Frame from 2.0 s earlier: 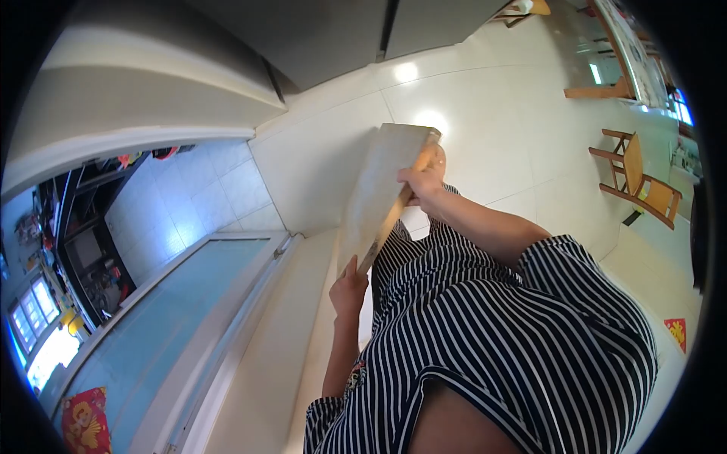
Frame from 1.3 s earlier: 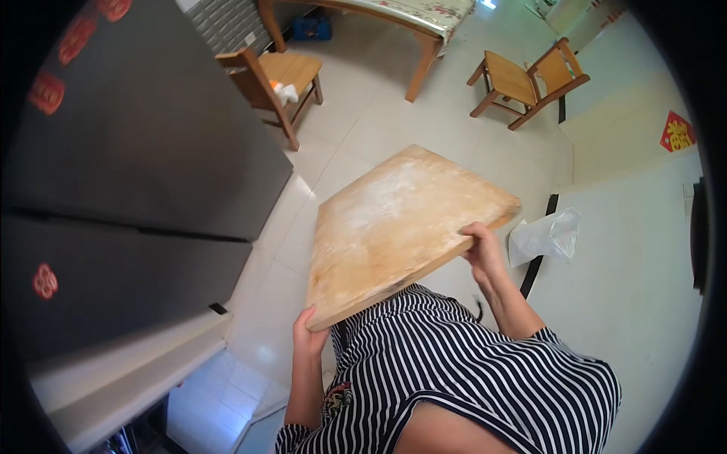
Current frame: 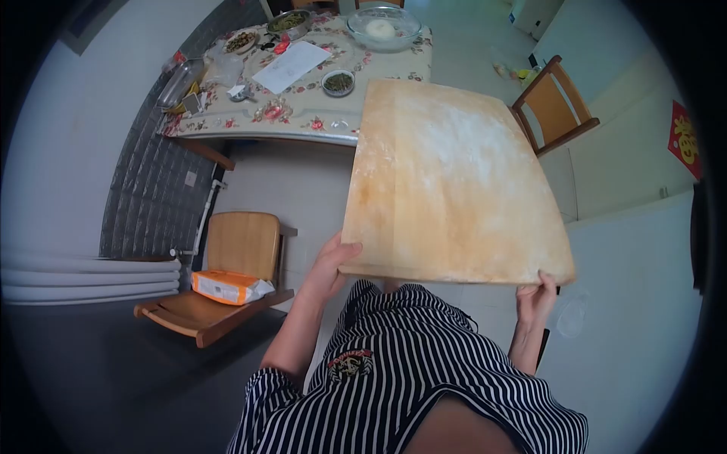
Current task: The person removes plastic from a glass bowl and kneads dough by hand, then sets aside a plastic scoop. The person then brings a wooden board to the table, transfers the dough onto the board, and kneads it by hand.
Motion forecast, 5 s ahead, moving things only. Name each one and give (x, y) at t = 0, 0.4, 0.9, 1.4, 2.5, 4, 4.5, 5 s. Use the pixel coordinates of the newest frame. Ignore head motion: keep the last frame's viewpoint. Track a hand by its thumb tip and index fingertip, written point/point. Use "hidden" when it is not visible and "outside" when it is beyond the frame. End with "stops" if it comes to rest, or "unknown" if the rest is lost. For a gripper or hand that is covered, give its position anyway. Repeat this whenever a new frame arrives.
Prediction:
large wooden board: (454, 182) (432, 122) (420, 139) (417, 138) (419, 144) (406, 129) (404, 138) (417, 123)
small bowl of chopped greens: (337, 83) (337, 83) (337, 83) (331, 76) (222, 84) stops
white sheet of paper: (291, 66) (291, 66) (291, 66) (291, 66) (286, 68) (276, 72) stops
left hand: (358, 243)/(368, 226) (346, 183)/(355, 184) (336, 86)/(335, 57) (331, 84)/(333, 63) (291, 71)/(290, 63) (304, 181)/(306, 187) (371, 193)/(389, 199) (362, 192)/(365, 198)
right hand: (541, 272)/(543, 253) (519, 206)/(509, 205) (473, 209)/(466, 212) (461, 208)/(452, 210) (449, 206)/(439, 213) (428, 220)/(411, 227) (444, 276)/(438, 281) (489, 116)/(475, 123)

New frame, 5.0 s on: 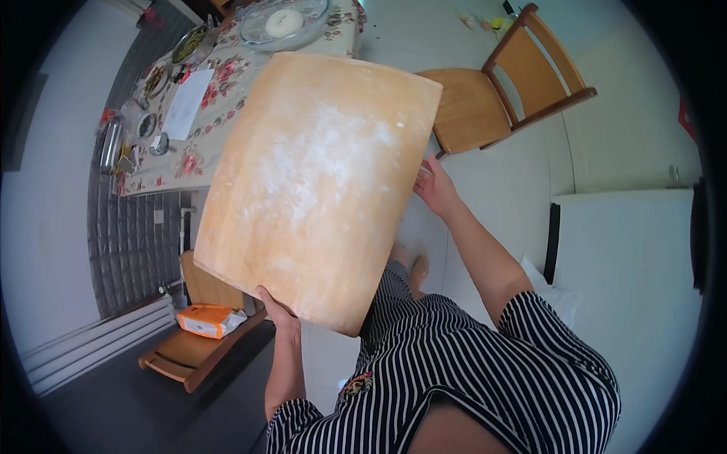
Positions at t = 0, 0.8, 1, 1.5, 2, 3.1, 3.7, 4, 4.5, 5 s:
large wooden board: (318, 184) (279, 160) (277, 147) (292, 162) (289, 158) (287, 159) (279, 123) (271, 119) (277, 85) (286, 82)
white dough ball: (284, 23) (284, 23) (284, 23) (278, 29) (268, 9) (282, 57) stops
large glass bowl: (285, 23) (285, 23) (285, 23) (285, 23) (285, 23) (286, 20) outside outside (391, 6) (461, 71)
left hand: (258, 287)/(272, 276) (249, 282)/(262, 270) (246, 275)/(258, 268) (258, 275)/(273, 279) (258, 273)/(275, 285) (256, 274)/(272, 277) (248, 223)/(263, 232) (241, 200)/(258, 209) (279, 102)/(248, 111) (322, 109)/(288, 93)
right hand: (432, 154)/(414, 159) (353, 118)/(355, 119) (350, 108)/(349, 115) (280, 34)/(263, 20) (258, 4)/outside (311, 15)/(309, 21) outside outside (429, 18)/(423, 21) (473, 95)/(467, 97)

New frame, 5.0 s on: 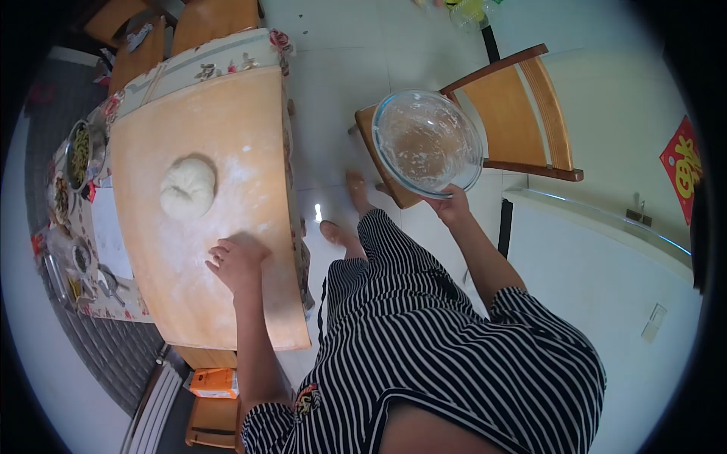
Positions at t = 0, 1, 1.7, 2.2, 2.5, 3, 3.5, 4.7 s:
large wooden board: (207, 210) (195, 203) (186, 214) (164, 203) stops
large glass bowl: (427, 143) (443, 142) (459, 196) (484, 209) (491, 200) (485, 192) (481, 194) (503, 174)
left hand: (264, 253)/(217, 243) (261, 256)/(215, 242) (246, 235)/(232, 227) (388, 221)/(381, 205) (435, 231)/(425, 221) (434, 235)/(428, 225) (436, 233)/(430, 225) (443, 222)/(432, 212)
right hand: (442, 187)/(432, 175) (437, 173)/(429, 169) (452, 230)/(443, 222) (473, 233)/(468, 229) (481, 218)/(476, 214) (474, 203)/(471, 201) (471, 200)/(469, 198) (465, 213)/(459, 212)

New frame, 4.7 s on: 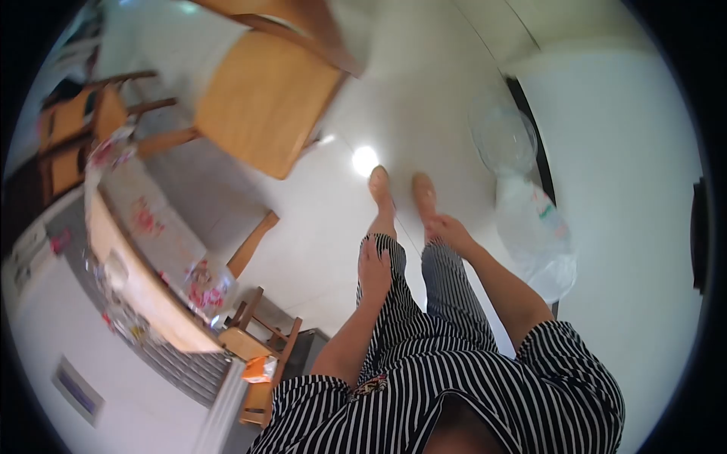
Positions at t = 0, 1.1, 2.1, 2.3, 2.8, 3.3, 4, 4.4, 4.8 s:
large wooden board: (136, 286) (153, 274) (147, 260) (145, 263) (161, 260) (166, 257) (157, 245) stops
pair of wooden chopsticks: hidden hidden (96, 217) (85, 216) (88, 268) stops
left hand: (384, 251)/(371, 236) (206, 352)/(212, 358) (189, 335)/(202, 349) (174, 326)/(184, 340) (190, 330)/(204, 344) (207, 347)/(225, 338) (126, 298)/(140, 299) (106, 269)/(114, 266) (118, 258)/(115, 267)
right hand: (432, 225)/(428, 219) (116, 232)/(121, 227) (97, 201)/(95, 198) (89, 206)/(89, 202) (86, 263)/(88, 257) (95, 188)/(104, 177) (96, 255)/(103, 252) (105, 278)/(106, 271) (108, 279)/(108, 279)

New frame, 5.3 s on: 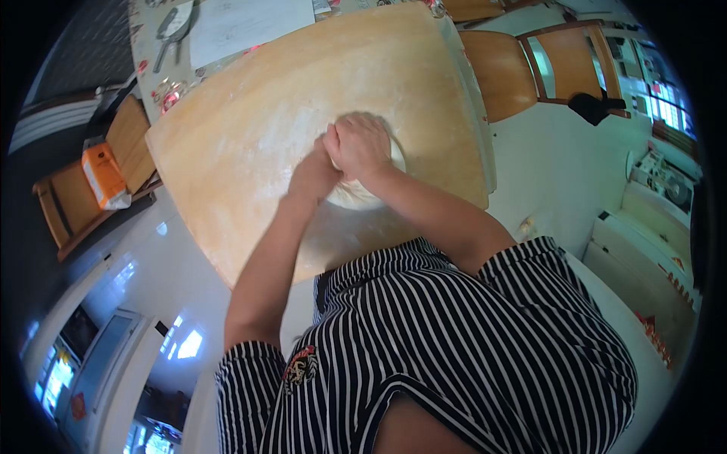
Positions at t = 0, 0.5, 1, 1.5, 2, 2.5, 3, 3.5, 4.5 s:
white dough ball: (363, 176) (396, 204) (378, 162) (374, 206) (372, 171) (373, 192) (371, 175) (363, 196) (362, 195)
left hand: (347, 166)/(326, 137) (382, 218)/(357, 186) (357, 171)/(334, 161) (379, 218)/(348, 182) (352, 180)/(337, 161) (369, 216)/(344, 167) (358, 186)/(340, 159) (350, 199)/(333, 152) (346, 188)/(326, 151)
right hand: (331, 131)/(341, 136) (368, 212)/(366, 195) (337, 157)/(343, 147) (348, 186)/(349, 184) (337, 163)/(340, 157) (343, 155)/(346, 154) (359, 178)/(354, 159) (351, 163)/(352, 162) (336, 139)/(342, 147)

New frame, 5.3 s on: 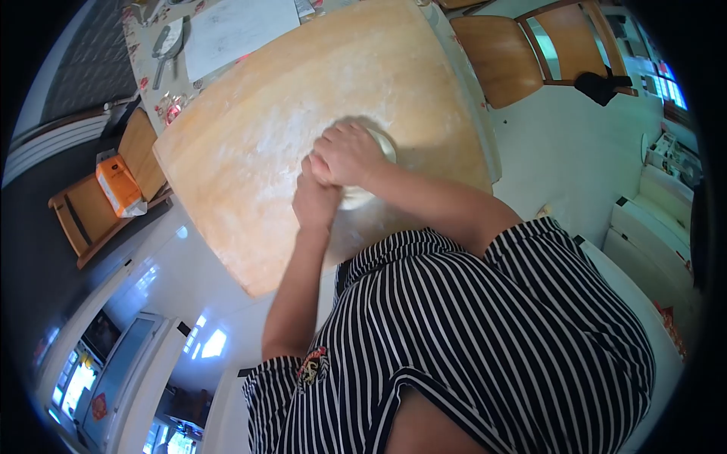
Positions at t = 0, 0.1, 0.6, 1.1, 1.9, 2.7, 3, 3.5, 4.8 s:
white dough ball: (356, 168) (347, 169) (373, 194) (353, 168) (348, 200) (360, 191) (345, 179) (368, 209) (358, 193)
left hand: (338, 178)/(316, 163) (337, 170)/(314, 157) (367, 206)/(356, 185) (347, 167)/(323, 141) (327, 204)/(313, 189) (345, 205)/(324, 186) (327, 187)/(304, 171) (373, 221)/(345, 190) (339, 198)/(326, 185)
right hand: (317, 161)/(327, 156) (311, 151)/(322, 150) (365, 200)/(353, 179) (325, 134)/(336, 136) (307, 195)/(313, 190) (330, 202)/(333, 193) (303, 170)/(310, 169) (359, 213)/(350, 192) (325, 194)/(323, 185)

